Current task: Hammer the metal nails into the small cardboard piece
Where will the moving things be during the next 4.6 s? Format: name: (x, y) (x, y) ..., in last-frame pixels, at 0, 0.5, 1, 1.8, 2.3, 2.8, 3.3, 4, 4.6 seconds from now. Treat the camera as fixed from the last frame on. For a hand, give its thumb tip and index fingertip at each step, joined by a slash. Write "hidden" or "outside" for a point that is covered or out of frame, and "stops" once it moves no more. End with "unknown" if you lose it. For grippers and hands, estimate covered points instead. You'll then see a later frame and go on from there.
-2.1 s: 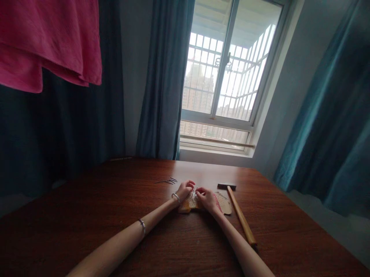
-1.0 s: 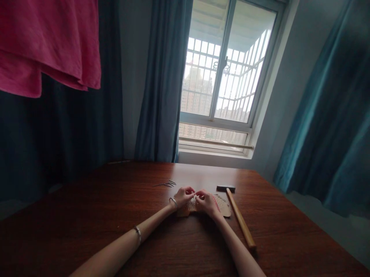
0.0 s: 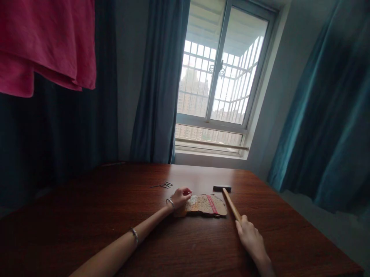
wooden-handled hammer: (235, 211) (239, 201) (216, 208) (207, 210) (207, 209) (207, 209) (207, 211) (207, 209) (227, 209)
right hand: (240, 222)/(241, 225) (246, 217)/(241, 218) (229, 225)/(222, 234) (220, 225)/(213, 240) (220, 226)/(213, 240) (219, 225)/(213, 239) (219, 226)/(213, 240) (219, 227)/(213, 240) (234, 229)/(234, 231)

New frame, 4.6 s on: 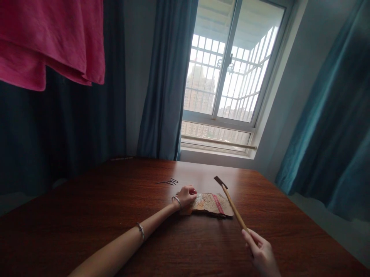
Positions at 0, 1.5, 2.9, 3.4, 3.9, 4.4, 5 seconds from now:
wooden-handled hammer: (235, 210) hidden (255, 223) stops
thin metal nail: (162, 182) (162, 182) (162, 182) (162, 182) (160, 181) (189, 180) (191, 180)
left hand: (196, 194)/(197, 196) (188, 214)/(191, 192) (160, 180)/(161, 179) (157, 183)/(158, 183) (159, 181)/(158, 183) (188, 182)/(187, 184) (191, 174)/(192, 173)

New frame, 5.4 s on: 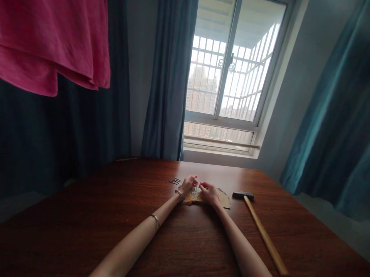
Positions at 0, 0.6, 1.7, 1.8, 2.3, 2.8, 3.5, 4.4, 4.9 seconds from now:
wooden-handled hammer: (257, 222) (257, 222) (257, 222) (257, 222) (257, 222) (253, 216) (215, 200) stops
left hand: (195, 175)/(198, 178) (200, 184)/(200, 181) (200, 187)/(200, 187) stops
right hand: (200, 185)/(198, 186) (199, 186)/(197, 187) (216, 181)/(214, 178) (233, 184)/(232, 180) (262, 240)/(269, 235) (254, 229)/(256, 230) (221, 214)/(218, 213) (220, 214)/(217, 208) (220, 215)/(216, 209)

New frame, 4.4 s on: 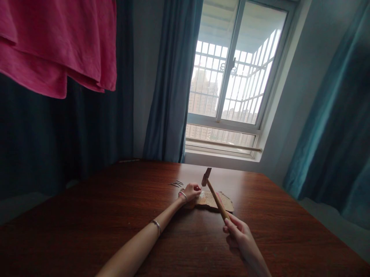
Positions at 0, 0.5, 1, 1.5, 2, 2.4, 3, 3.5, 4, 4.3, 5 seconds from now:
wooden-handled hammer: (219, 204) (219, 205) (218, 206) (239, 207) (258, 220) (256, 220) (256, 220) (255, 219) stops
left hand: (201, 191)/(201, 191) (201, 192)/(201, 192) (201, 192)/(201, 192) (201, 192)/(201, 192) (201, 192)/(201, 191) (201, 192)/(201, 192) (201, 191)/(201, 191) (201, 191)/(201, 192) (201, 191)/(202, 191) (202, 192)/(202, 191) (173, 181)/(174, 182)
right hand: (225, 218)/(221, 213) (226, 220)/(221, 214) (225, 220)/(220, 214) (244, 224)/(247, 217) (266, 237)/(266, 232) (264, 237)/(263, 232) (265, 239)/(265, 233) (257, 227)/(256, 218) (212, 193)/(209, 194) stops

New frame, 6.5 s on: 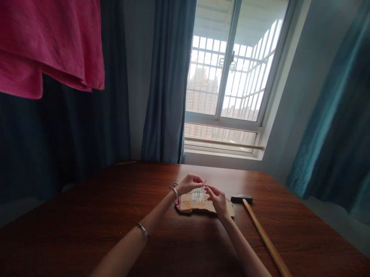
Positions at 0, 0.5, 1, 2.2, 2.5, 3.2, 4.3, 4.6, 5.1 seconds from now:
wooden-handled hammer: (257, 225) (257, 225) (257, 225) (257, 225) (257, 225) (255, 219) (217, 210) stops
thin metal nail: (205, 183) (206, 188) (201, 191) (200, 194) stops
left hand: (204, 185)/(203, 185) (204, 185)/(204, 186) (199, 183)/(201, 185) (201, 193)/(201, 193) (201, 193)/(201, 194) stops
right hand: (208, 189)/(205, 186) (209, 188)/(206, 186) (203, 192)/(201, 192) (211, 192)/(208, 191) (254, 222)/(255, 217) (261, 241)/(262, 241) (225, 228)/(223, 218) stops

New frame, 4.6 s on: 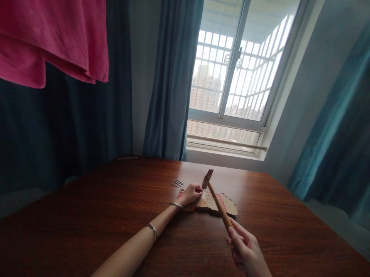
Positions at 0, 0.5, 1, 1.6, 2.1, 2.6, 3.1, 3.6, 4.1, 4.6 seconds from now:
wooden-handled hammer: (221, 209) (221, 209) (244, 213) (258, 224) stops
thin metal nail: (176, 185) (176, 185) (176, 185) (176, 185) (176, 185) (176, 185) (176, 185) (176, 185) (174, 185) (194, 176)
left hand: (202, 193)/(202, 194) (202, 193)/(202, 194) (202, 193)/(202, 193) (202, 193)/(202, 193) (203, 193)/(202, 193) (203, 195)/(204, 193) (185, 181)/(185, 183) (177, 184)/(174, 182) (172, 188)/(171, 186) (194, 177)/(193, 179)
right hand: (230, 227)/(226, 217) (231, 228)/(227, 218) (251, 234)/(254, 227) (268, 245)/(269, 241) (266, 246)/(268, 240) unknown

